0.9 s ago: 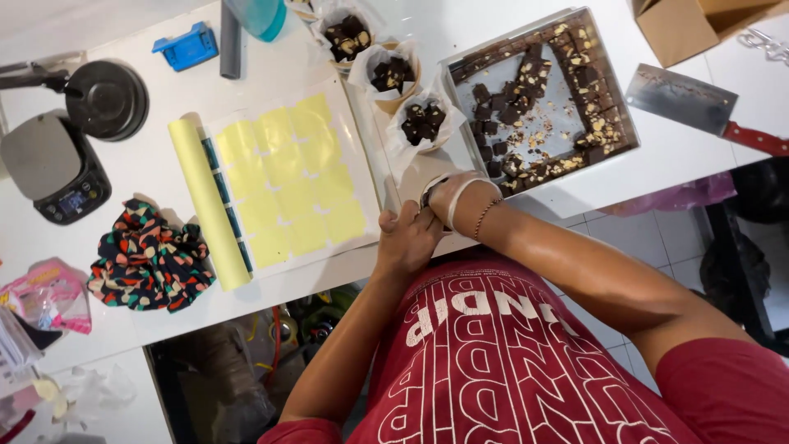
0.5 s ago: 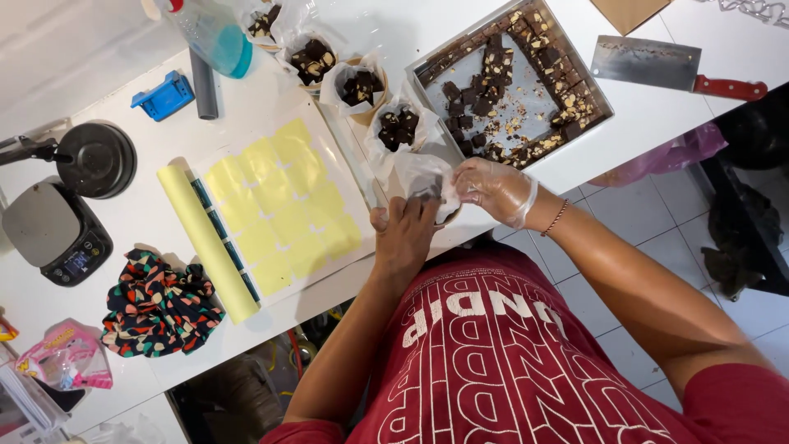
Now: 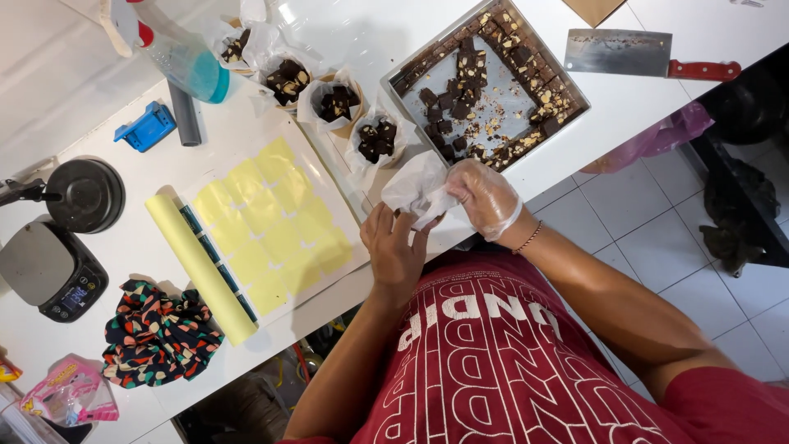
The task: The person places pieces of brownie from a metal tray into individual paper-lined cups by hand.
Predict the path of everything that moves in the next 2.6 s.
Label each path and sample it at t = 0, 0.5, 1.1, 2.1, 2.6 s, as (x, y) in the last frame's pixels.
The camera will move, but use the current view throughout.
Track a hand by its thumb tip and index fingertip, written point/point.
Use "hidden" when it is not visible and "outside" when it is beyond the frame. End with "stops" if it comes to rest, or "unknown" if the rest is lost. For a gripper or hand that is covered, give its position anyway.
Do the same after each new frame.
white paper liner sheet: (417, 189) (429, 209) (419, 193) (423, 202) (397, 191)
left hand: (432, 222)/(414, 223) (406, 215)/(390, 207) (374, 207)/(357, 214) (393, 255)/(437, 300) (383, 231)/(351, 212)
right hand: (456, 183)/(455, 193) (447, 200)/(459, 178) (450, 160)/(455, 173) (463, 241)/(429, 206) (427, 213)/(409, 208)

